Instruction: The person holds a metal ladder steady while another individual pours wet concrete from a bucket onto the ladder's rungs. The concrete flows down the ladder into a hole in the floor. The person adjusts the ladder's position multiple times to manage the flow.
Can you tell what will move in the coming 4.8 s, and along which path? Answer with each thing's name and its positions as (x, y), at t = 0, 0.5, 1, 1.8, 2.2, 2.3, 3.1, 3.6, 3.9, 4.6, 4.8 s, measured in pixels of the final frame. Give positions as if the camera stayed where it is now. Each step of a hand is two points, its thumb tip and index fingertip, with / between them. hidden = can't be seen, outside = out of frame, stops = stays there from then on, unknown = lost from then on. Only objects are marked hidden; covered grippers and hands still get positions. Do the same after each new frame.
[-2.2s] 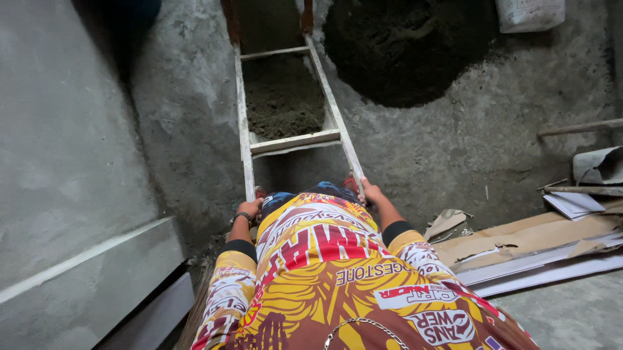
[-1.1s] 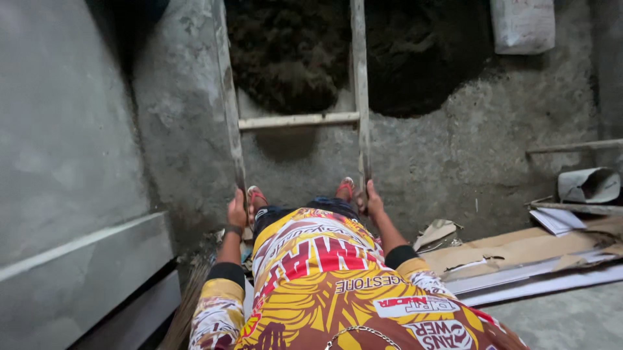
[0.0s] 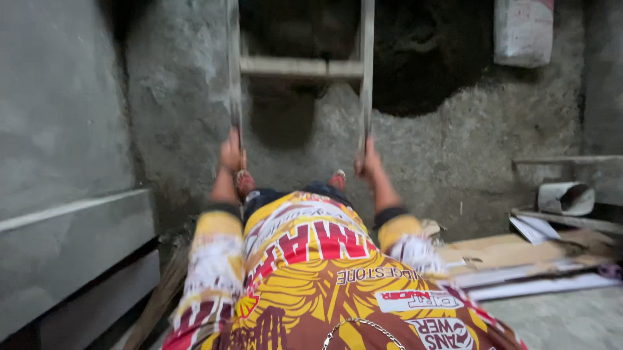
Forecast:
ladder-like wooden sand sieve: (300, 17) (302, 35) (302, 39) outside (301, 13) (301, 11) (295, 2) outside (299, 17) (299, 4) (300, 17)
left hand: (234, 132)/(242, 136) (237, 152)/(245, 170) (231, 79)/(240, 101) (235, 65)/(238, 87) (236, 171)/(249, 192) (239, 168)/(248, 187) (232, 172)/(243, 186) (219, 61)/(224, 73) (234, 175)/(244, 185) (234, 147)/(245, 156) (232, 170)/(242, 182)
right hand: (369, 140)/(358, 160) (368, 155)/(354, 173) (383, 89)/(368, 111) (383, 71)/(367, 95) (366, 170)/(353, 188) (367, 168)/(354, 186) (362, 172)/(348, 187) (373, 73)/(359, 98) (361, 173)/(348, 187) (365, 140)/(360, 154) (360, 171)/(349, 184)

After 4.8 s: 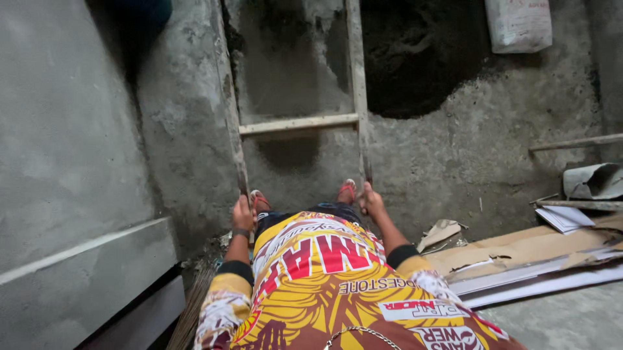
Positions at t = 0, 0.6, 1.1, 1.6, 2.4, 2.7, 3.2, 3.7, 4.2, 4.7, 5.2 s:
ladder-like wooden sand sieve: (291, 47) (288, 29) (273, 18) (209, 20) outside outside outside (268, 26) (266, 76) (276, 98) (279, 104)
left hand: (242, 196)/(253, 206) (244, 173)/(253, 180) (237, 156)/(247, 167) (170, 180)/(174, 179) (558, 182)/(562, 169) (460, 183)/(455, 185) (281, 159)/(273, 160) (247, 185)/(245, 185) (252, 205)/(250, 206) (256, 213)/(254, 214) (255, 204)/(249, 205)
right hand: (367, 183)/(358, 197) (366, 160)/(359, 177) (350, 144)/(353, 154) (291, 174)/(298, 181) (622, 177)/(614, 175) (505, 183)/(499, 180) (375, 164)/(377, 164) (348, 169)/(352, 170) (344, 185)/(351, 191) (346, 196)/(354, 198) (346, 195)/(350, 197)

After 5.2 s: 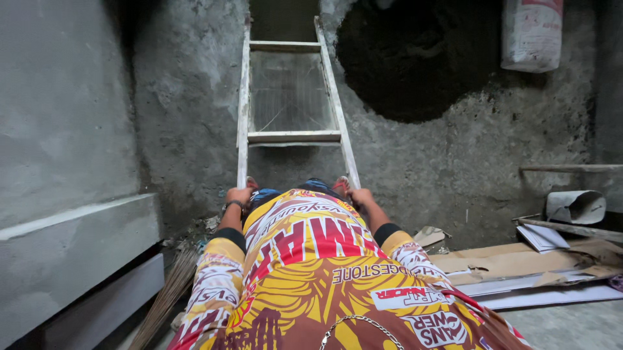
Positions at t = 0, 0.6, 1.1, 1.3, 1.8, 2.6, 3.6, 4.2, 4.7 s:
left hand: (252, 192)/(245, 193) (260, 174)/(252, 181) (256, 173)/(249, 186) (257, 172)/(249, 186) (257, 169)/(250, 186) (253, 174)/(249, 191) (257, 174)/(248, 192) stops
right hand: (344, 194)/(347, 196) (349, 174)/(350, 182) (352, 172)/(346, 186) (357, 172)/(349, 184) (357, 172)/(350, 183) (356, 173)/(350, 186) stops

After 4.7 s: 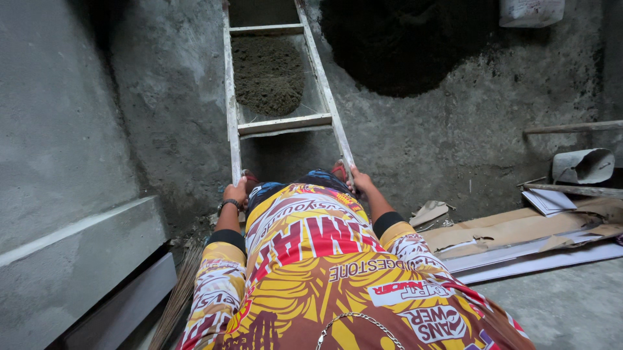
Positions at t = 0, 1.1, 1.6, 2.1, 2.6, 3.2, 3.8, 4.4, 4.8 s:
ladder-like wooden sand sieve: (275, 77) (276, 76) (275, 78) (275, 79) (276, 78) (276, 80) (276, 80) (272, 31) outside
left hand: (252, 176)/(242, 192) (251, 177)/(242, 192) (248, 178)/(243, 195) (249, 178)/(245, 196) (249, 179)/(244, 195) (249, 179)/(244, 195) (249, 179)/(245, 196) (238, 143)/(233, 157) (222, 102)/(227, 109)
right hand: (351, 165)/(349, 177) (350, 167)/(347, 177) (350, 168)/(347, 177) (350, 167)/(349, 177) (351, 166)/(347, 178) (350, 166)/(348, 177) (350, 168)/(349, 179) (353, 139)/(346, 153) (359, 100)/(356, 107)

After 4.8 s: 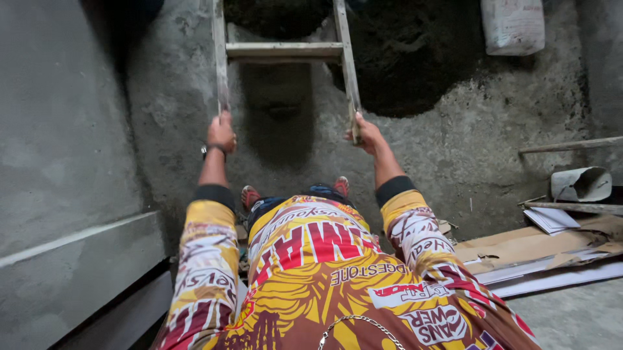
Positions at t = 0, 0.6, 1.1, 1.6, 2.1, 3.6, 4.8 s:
ladder-like wooden sand sieve: (280, 15) (286, 22) outside outside (277, 12) outside (281, 31)
left hand: (228, 114)/(232, 121) (238, 172)/(252, 185) (221, 121)/(224, 128) (240, 141)/(240, 140) (235, 170)/(241, 178) (237, 125)/(235, 131) (253, 200)/(250, 202)
right hand: (356, 115)/(354, 122) (353, 162)/(350, 179) (357, 112)/(352, 132) (363, 124)/(359, 143) (358, 168)/(360, 161) (358, 92)/(355, 114) (358, 181)/(352, 192)

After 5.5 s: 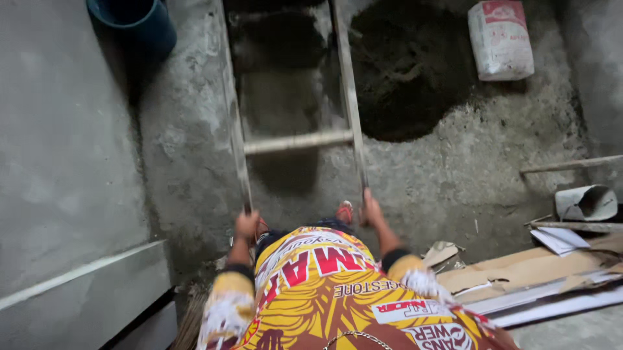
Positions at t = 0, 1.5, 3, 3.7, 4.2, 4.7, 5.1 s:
ladder-like wooden sand sieve: (287, 66) (285, 12) (328, 29) (507, 32) (339, 10) (284, 65) (270, 83)
left hand: (258, 211)/(256, 215) (238, 139)/(238, 143) (264, 150)/(250, 156) (465, 167)/(459, 172) (280, 151)/(272, 160) (249, 197)/(249, 200) (256, 212)/(256, 216)
right hand: (365, 187)/(360, 197) (364, 110)/(355, 133) (345, 170)/(354, 180) (485, 192)/(480, 183) (371, 168)/(372, 169) (355, 187)/(357, 191) (356, 192)/(358, 199)

